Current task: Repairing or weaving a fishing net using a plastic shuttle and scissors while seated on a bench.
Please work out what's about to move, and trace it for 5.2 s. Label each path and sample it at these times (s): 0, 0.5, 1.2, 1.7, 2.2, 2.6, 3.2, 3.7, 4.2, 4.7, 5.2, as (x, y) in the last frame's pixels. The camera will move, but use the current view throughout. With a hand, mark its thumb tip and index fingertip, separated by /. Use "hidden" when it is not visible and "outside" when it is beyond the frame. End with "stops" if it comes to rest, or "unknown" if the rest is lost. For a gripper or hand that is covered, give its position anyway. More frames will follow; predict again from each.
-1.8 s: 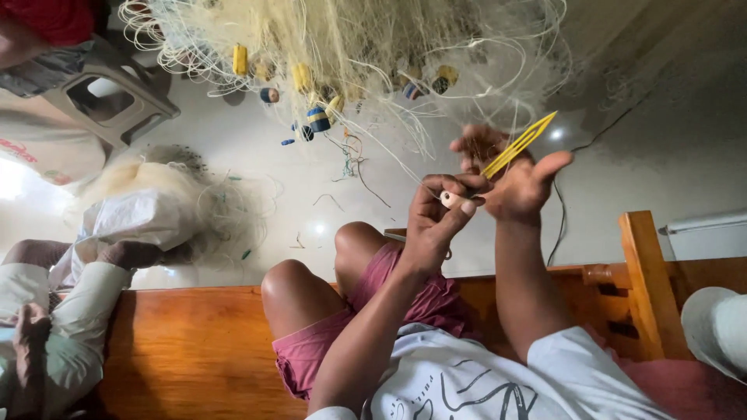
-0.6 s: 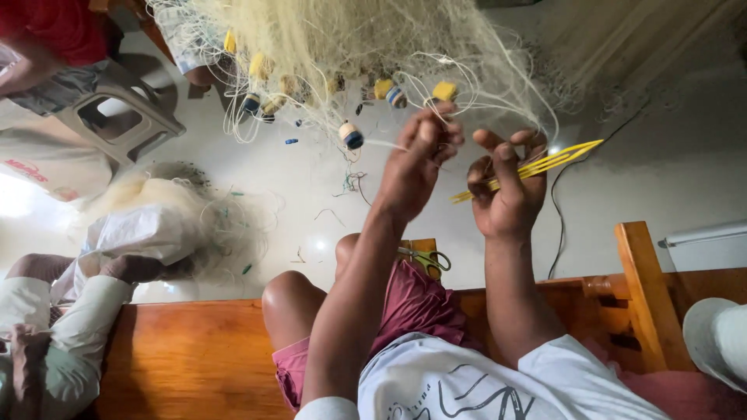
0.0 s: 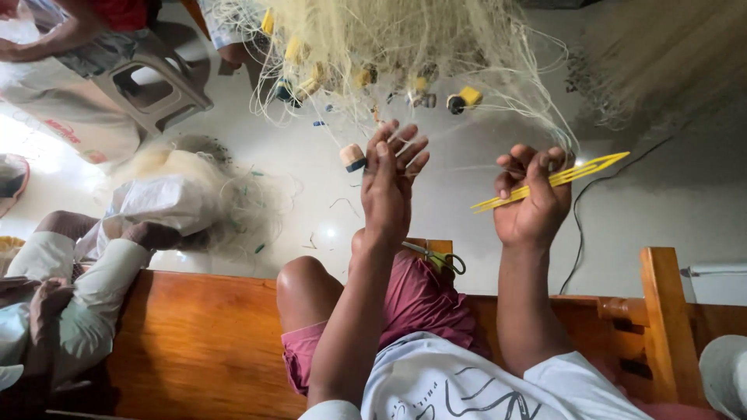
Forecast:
yellow plastic netting shuttle: (551, 181) (520, 193) (508, 189) (454, 204) (464, 250) (471, 279) (469, 278) (500, 215) (510, 214) (497, 138) (568, 128)
green-handled scissors: (434, 255) (434, 255) (434, 255) (434, 255) (434, 255) (428, 255) (429, 254) (487, 197) (494, 181) (484, 101) (573, 91)
peach and dark blue net float: (353, 157) (328, 172) (308, 169) (302, 163) (287, 154) (295, 159) (274, 168) (272, 154) (288, 154) (333, 157) (340, 164)
pale nylon fishing net: (391, 49) (390, 50) (372, 59) (366, 64) (366, 72) (365, 72) (349, 78) (338, 71) (352, 63) (377, 61) (391, 57)
left hand: (380, 145)/(396, 128) (351, 159)/(367, 151) (343, 131)/(351, 119) (341, 139)/(341, 142) (326, 129)/(326, 140) (346, 141)/(344, 148) (324, 152)/(321, 157) (323, 150)/(327, 151) (332, 146)/(338, 147) (381, 152)/(392, 149) (393, 153)/(402, 148)
right hand: (541, 156)/(552, 156) (508, 170)/(519, 169) (492, 169)/(503, 171) (431, 217)/(434, 211) (461, 280)/(442, 261) (454, 273)/(440, 259) (456, 271)/(442, 252) (472, 210)/(495, 195) (464, 203)/(499, 163) (463, 130)/(477, 104) (517, 108)/(547, 90)

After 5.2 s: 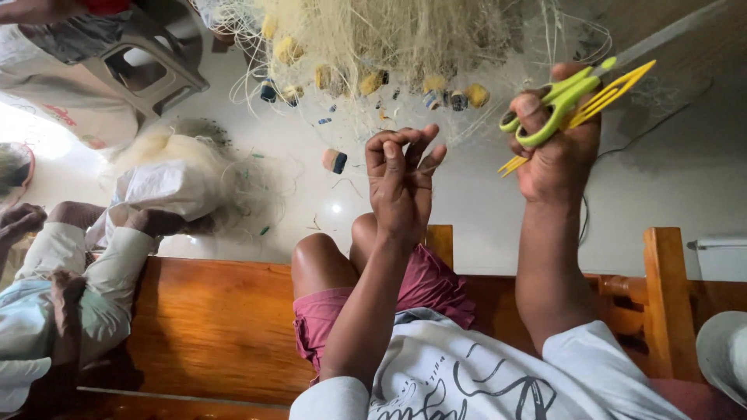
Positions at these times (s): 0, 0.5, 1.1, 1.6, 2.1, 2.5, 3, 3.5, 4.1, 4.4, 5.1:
yellow plastic netting shuttle: (578, 118) (566, 135) (545, 130) (526, 129) (524, 129) (519, 128) (525, 120) (464, 149) (447, 151) (448, 152) (473, 147)
green-handled scissors: (584, 84) (577, 99) (549, 93) (525, 98) (526, 98) (521, 101) (513, 95) (433, 138) (416, 141) (417, 142) (440, 141)
peach and dark blue net float: (335, 161) (332, 170) (314, 165) (299, 163) (301, 166) (302, 167) (293, 166) (290, 170) (294, 169) (297, 168) (276, 171)
pale nylon fishing net: (385, 44) (382, 48) (361, 53) (359, 56) (370, 57) (373, 56) (362, 57) (352, 62) (357, 63) stops
left hand: (391, 148)/(400, 142) (379, 163)/(391, 153) (359, 159)/(370, 149) (359, 142)/(348, 155) (361, 149)/(354, 159) (365, 150)/(353, 161) (358, 147)/(344, 159) (360, 149)/(343, 164) (367, 152)/(347, 162) (368, 153)/(348, 164) (332, 148)/(317, 161)
right hand: (523, 97)/(556, 76) (501, 120)/(542, 92) (485, 114)/(523, 87) (468, 125)/(495, 94) (464, 126)/(492, 95) (456, 126)/(486, 93) (456, 119)/(490, 77) (478, 150)/(450, 98) (446, 138)/(428, 101) (447, 138)/(427, 102) (437, 147)/(444, 104)

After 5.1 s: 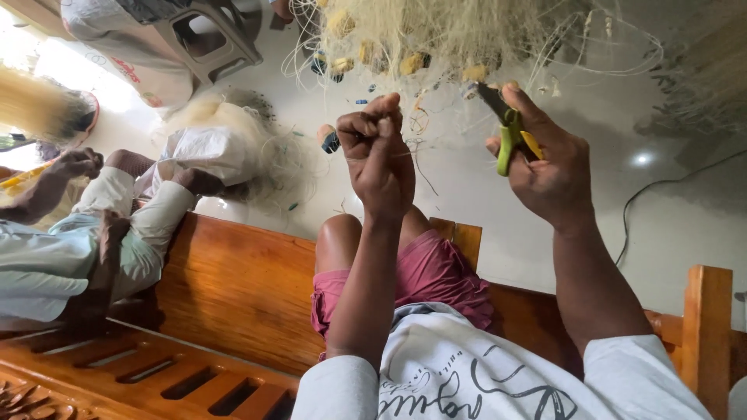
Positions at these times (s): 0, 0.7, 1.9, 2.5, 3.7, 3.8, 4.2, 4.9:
yellow plastic netting shuttle: (529, 142) (550, 153) (545, 161) (541, 178) (515, 206) (517, 207) (515, 201) (517, 196)
green-handled scissors: (508, 121) (522, 131) (516, 135) (512, 153) (435, 181) (436, 181) (438, 175) (445, 171)
peach and dark blue net float: (329, 139) (350, 134) (358, 147) (350, 133) (352, 147) stops
left hand: (386, 124)/(369, 135) (418, 131)/(391, 133) (454, 135)/(404, 139) (420, 121)/(394, 135) (418, 136)/(407, 150) stops
right hand: (490, 139)/(507, 94) (505, 150)/(529, 101) (521, 151)/(533, 110) (501, 187)/(509, 137) (477, 236)/(453, 205) (478, 238)/(453, 205) (476, 231)/(453, 199) (475, 227)/(455, 193)

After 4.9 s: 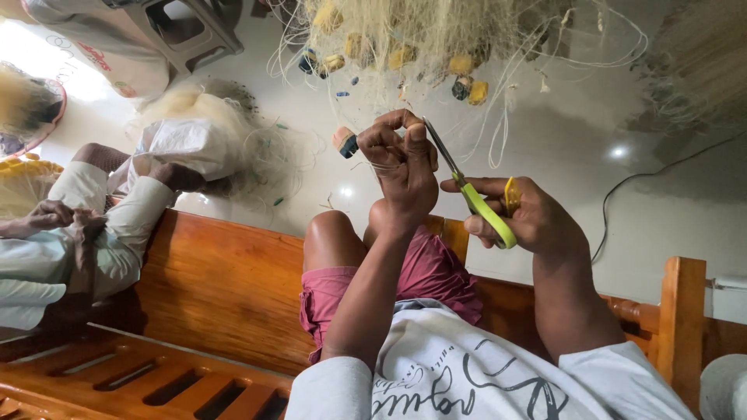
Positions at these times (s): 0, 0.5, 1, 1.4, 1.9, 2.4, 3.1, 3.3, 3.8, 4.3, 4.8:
yellow plastic netting shuttle: (511, 196) (502, 243) (497, 265) (489, 258) (488, 254) (488, 229) (642, 85) (601, 66) (556, 55) (621, 61) (589, 75)
green-handled scissors: (465, 188) (479, 231) (465, 246) (460, 242) (455, 235) (464, 241) stops
peach and dark blue net float: (345, 141) (341, 125) (312, 87) (318, 89) (328, 107) (329, 133) (363, 124) (361, 113) (380, 112) (361, 129) (388, 122)
pale nylon fishing net: (423, 41) (416, 38) (426, 24) (412, 17) (414, 21) (406, 30) (433, 24) (430, 23) (432, 29) (452, 35) (432, 40)
left hand: (413, 130)/(403, 144) (417, 115)/(423, 115) (414, 100)/(413, 92) (351, 96)/(369, 94) (389, 99)/(376, 106) (409, 124)/(390, 132) (474, 153)/(436, 144) (483, 158)/(432, 133) (500, 129)/(455, 125) (476, 139)/(430, 131) (524, 160)/(481, 138)
right hand: (469, 227)/(449, 192) (496, 255)/(485, 230) (485, 271)/(471, 252) (489, 255)/(463, 235) (476, 258)/(463, 237) (477, 237)/(491, 227) (686, 57)/(626, 66) (653, 21)/(583, 43) outside/(556, 23) (676, 13)/(624, 13) (638, 23)/(584, 33)

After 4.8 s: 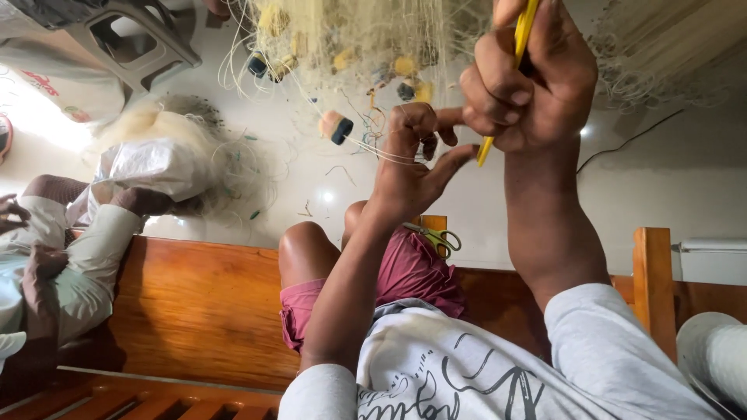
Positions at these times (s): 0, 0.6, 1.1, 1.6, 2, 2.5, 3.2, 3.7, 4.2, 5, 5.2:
yellow plastic netting shuttle: (514, 64) (515, 52) (483, 49) (469, 53) (478, 66) (499, 133) (513, 141) (506, 135) (493, 133) (620, 111) (624, 114)
peach and dark blue net float: (335, 127) (309, 110) (320, 123) (318, 126) (290, 118) (286, 112) (287, 109) (322, 114) (326, 134) (293, 114) (285, 110)
pale nylon fishing net: (362, 41) (341, 35) (352, 38) (370, 35) (370, 32) (349, 37) (343, 34) (365, 37) (392, 42) (361, 46) (349, 47)
left hand: (474, 152)/(429, 135) (453, 138)/(399, 130) (459, 140)/(400, 132) (433, 122)/(390, 129) (383, 113)/(341, 125) (387, 115)/(348, 125) (403, 122)/(367, 124) (471, 167)/(433, 149) (433, 159)/(392, 147) (395, 151)/(361, 136) (395, 149)/(361, 132)
right hand: (551, 10)/(503, 23) outside/(518, 10) outside/(480, 13) (495, 5)/(459, 17) (482, 55)/(466, 60) (507, 130)/(487, 123) (524, 130)/(502, 132) (515, 136)/(501, 130) (500, 128)/(482, 125) (686, 100)/(649, 77) (692, 103)/(650, 73)

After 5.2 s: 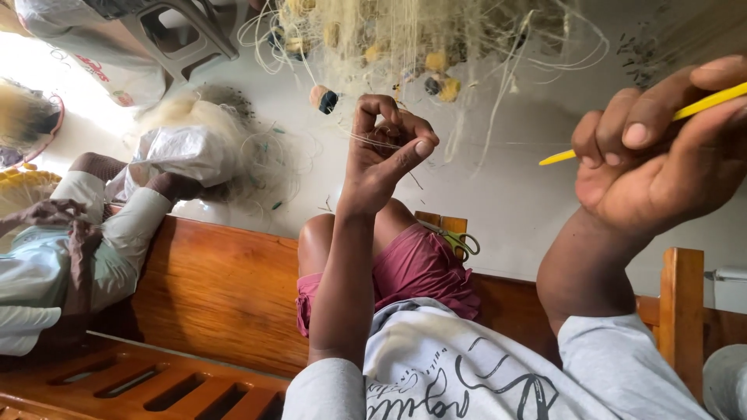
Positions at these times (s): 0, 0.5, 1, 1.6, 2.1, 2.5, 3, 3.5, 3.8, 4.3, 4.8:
yellow plastic netting shuttle: (665, 119) (670, 134) (569, 88) (601, 85) (562, 87) (558, 81) (539, 89) (553, 91) (555, 83) (565, 90) (609, 82)
peach and dark blue net float: (323, 99) (310, 101) (346, 113) (356, 106) (361, 102) (365, 110) (355, 109) (334, 104) (338, 97) (377, 101) (355, 105)
pale nylon fishing net: (391, 41) (382, 42) (404, 41) (426, 37) (427, 32) (415, 36) (396, 43) (387, 39) (391, 36) (416, 37) (412, 36)
left hand: (426, 144)/(394, 125) (425, 143)/(393, 129) (490, 189)/(447, 144) (477, 160)/(439, 140) (496, 152)/(456, 135) (479, 146)/(448, 134) (488, 156)/(455, 136) (463, 147)/(427, 138) (463, 147)/(428, 134) (502, 151)/(475, 129) (440, 140)/(406, 125)
right hand: (739, 109)/(696, 79) (743, 141)/(700, 72) (651, 76)/(540, 65) (652, 51)/(593, 43) (600, 47)/(553, 45) (600, 36)/(559, 31) (575, 42)/(537, 40) (612, 29)/(556, 29) (600, 44)/(545, 41) (621, 44)/(560, 37) (630, 77)/(618, 95)

